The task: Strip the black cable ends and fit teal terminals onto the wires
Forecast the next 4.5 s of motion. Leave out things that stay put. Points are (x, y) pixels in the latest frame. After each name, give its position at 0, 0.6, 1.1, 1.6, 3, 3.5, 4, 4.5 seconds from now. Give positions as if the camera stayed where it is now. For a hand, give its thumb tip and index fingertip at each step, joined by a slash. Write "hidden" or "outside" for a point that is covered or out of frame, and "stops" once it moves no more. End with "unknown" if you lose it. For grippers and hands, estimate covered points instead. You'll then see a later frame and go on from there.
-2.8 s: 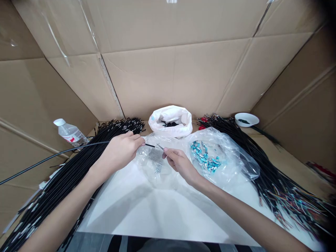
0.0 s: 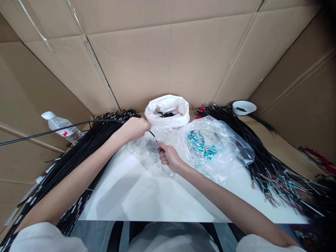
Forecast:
black cable: (71, 126) (73, 137) (71, 149) (78, 151) (90, 150) (94, 148) (99, 145) (97, 146)
small black thread snips: (160, 146) (157, 141) (157, 143) (157, 141) (169, 139) (171, 134) (175, 134) (170, 138)
left hand: (144, 128)/(146, 132) (142, 132)/(144, 135) (143, 134)/(145, 137) (143, 135)/(145, 137) (137, 132)/(139, 134) (141, 139)/(142, 138) (137, 140)/(145, 138) (136, 142)/(143, 140)
right hand: (158, 141)/(160, 150) (154, 138)/(157, 143) (153, 140)/(157, 146) (154, 139)/(157, 146) (167, 133)/(167, 147) (159, 136)/(162, 137) (164, 137)/(165, 138) (162, 139)/(166, 143)

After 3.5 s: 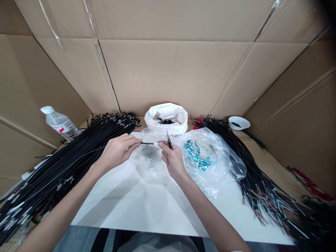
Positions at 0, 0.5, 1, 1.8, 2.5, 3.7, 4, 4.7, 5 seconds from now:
black cable: (92, 148) (97, 146) (95, 147) (89, 148) (86, 149) (76, 132) (77, 125) (94, 113) (94, 116)
small black thread snips: (170, 142) (173, 143) (168, 146) (162, 146) (160, 142) (157, 150) stops
left hand: (139, 144)/(141, 143) (136, 145)/(143, 143) (134, 147)/(142, 145) (135, 149)/(139, 148) (133, 150)/(139, 150) (134, 135)/(138, 140) (139, 135)/(140, 141) (145, 134)/(145, 140) (143, 135)/(144, 140)
right hand: (158, 143)/(160, 144) (163, 144)/(163, 145) (160, 146)/(163, 151) (154, 151)/(158, 154) (152, 151)/(157, 153) (154, 141)/(155, 155) (152, 142)/(153, 151) (153, 143)/(150, 147) (154, 146)/(156, 152)

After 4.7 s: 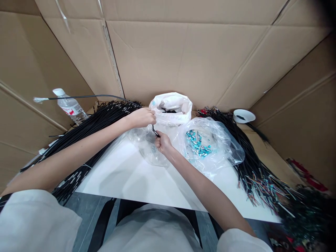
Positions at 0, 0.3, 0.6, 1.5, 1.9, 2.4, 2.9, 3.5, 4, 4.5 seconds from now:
black cable: (102, 95) (102, 98) (105, 101) (99, 105) (101, 105) (103, 104) (98, 106) (104, 106) (109, 104) (108, 106)
right hand: (156, 129)/(153, 133) (157, 132)/(159, 136) (158, 133)/(160, 137) (157, 132)/(159, 137) (156, 131)/(155, 136) (158, 133)/(159, 138) (158, 134)/(159, 138) (157, 131)/(154, 136) (158, 130)/(159, 136) (158, 131)/(158, 136)

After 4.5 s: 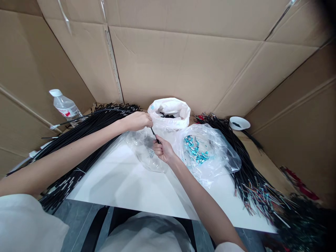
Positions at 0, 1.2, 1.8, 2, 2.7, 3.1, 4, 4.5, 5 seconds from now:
black cable: (106, 109) (106, 110) (107, 110) (107, 111) (106, 105) (108, 101) (118, 98) (109, 130) (105, 154)
small black thread snips: (158, 140) (158, 141) (158, 140) (158, 141) (158, 143) (157, 144) (158, 142) (170, 131) (168, 137)
left hand: (145, 123)/(147, 128) (145, 123)/(148, 128) (146, 123)/(148, 128) (146, 123)/(148, 128) (145, 125)/(145, 130) (144, 125)/(144, 131) (144, 124)/(146, 130) (145, 130)/(150, 130) (141, 153)/(149, 147)
right hand: (156, 136)/(156, 141) (155, 135)/(156, 143) (156, 134)/(157, 142) (157, 135)/(158, 143) (157, 138)/(157, 145) (154, 138)/(155, 147) (158, 136)/(157, 145) (162, 127)/(162, 134) (159, 135)/(159, 141)

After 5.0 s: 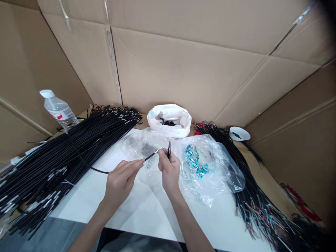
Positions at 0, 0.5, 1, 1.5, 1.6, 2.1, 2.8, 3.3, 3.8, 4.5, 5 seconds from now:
black cable: (97, 170) (98, 177) (95, 177) (96, 174) (96, 174) (97, 175) (91, 179) (96, 178) (99, 180) (102, 183) (102, 186)
small black thread snips: (169, 150) (159, 148) (150, 161) (149, 162) (149, 161) (159, 154) (167, 152) (163, 153) (164, 156) (167, 151) (162, 151)
left hand: (139, 168)/(148, 163) (138, 163)/(140, 162) (130, 162)/(133, 161) (131, 161)/(133, 161) (131, 162)/(133, 162) (132, 164)/(134, 163) (125, 164)/(126, 159) (130, 165)/(132, 160) (134, 161)/(135, 159) (142, 161)/(144, 159) (138, 161)/(142, 166)
right hand: (159, 149)/(159, 154) (151, 150)/(151, 154) (151, 160)/(147, 174) (149, 160)/(147, 174) (149, 160)/(148, 175) (147, 153)/(146, 155) (154, 151)/(155, 155) (148, 151)/(150, 156) (150, 153)/(153, 158) (154, 151)/(155, 154) (150, 152)/(150, 155)

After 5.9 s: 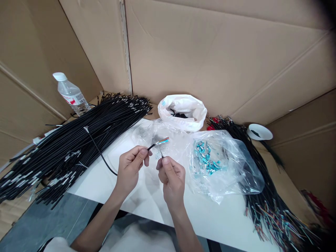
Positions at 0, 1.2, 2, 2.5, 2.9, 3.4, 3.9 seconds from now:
black cable: (113, 172) (114, 173) (107, 174) (103, 163) (103, 154) (105, 168) (105, 172)
small black thread snips: (162, 157) (165, 157) (172, 148) (165, 143) (167, 143) (177, 142) (177, 139)
left hand: (148, 148)/(151, 156) (151, 148)/(154, 156) (154, 140)/(153, 152) (153, 134)/(151, 139) (157, 131)/(154, 138) (156, 136)/(154, 146) (157, 140)/(153, 152)
right hand: (165, 156)/(158, 172) (168, 157)/(162, 172) (170, 143)/(170, 156) (165, 137)/(166, 146) (168, 138)/(166, 146) (168, 137)/(169, 144) (166, 137)/(168, 142)

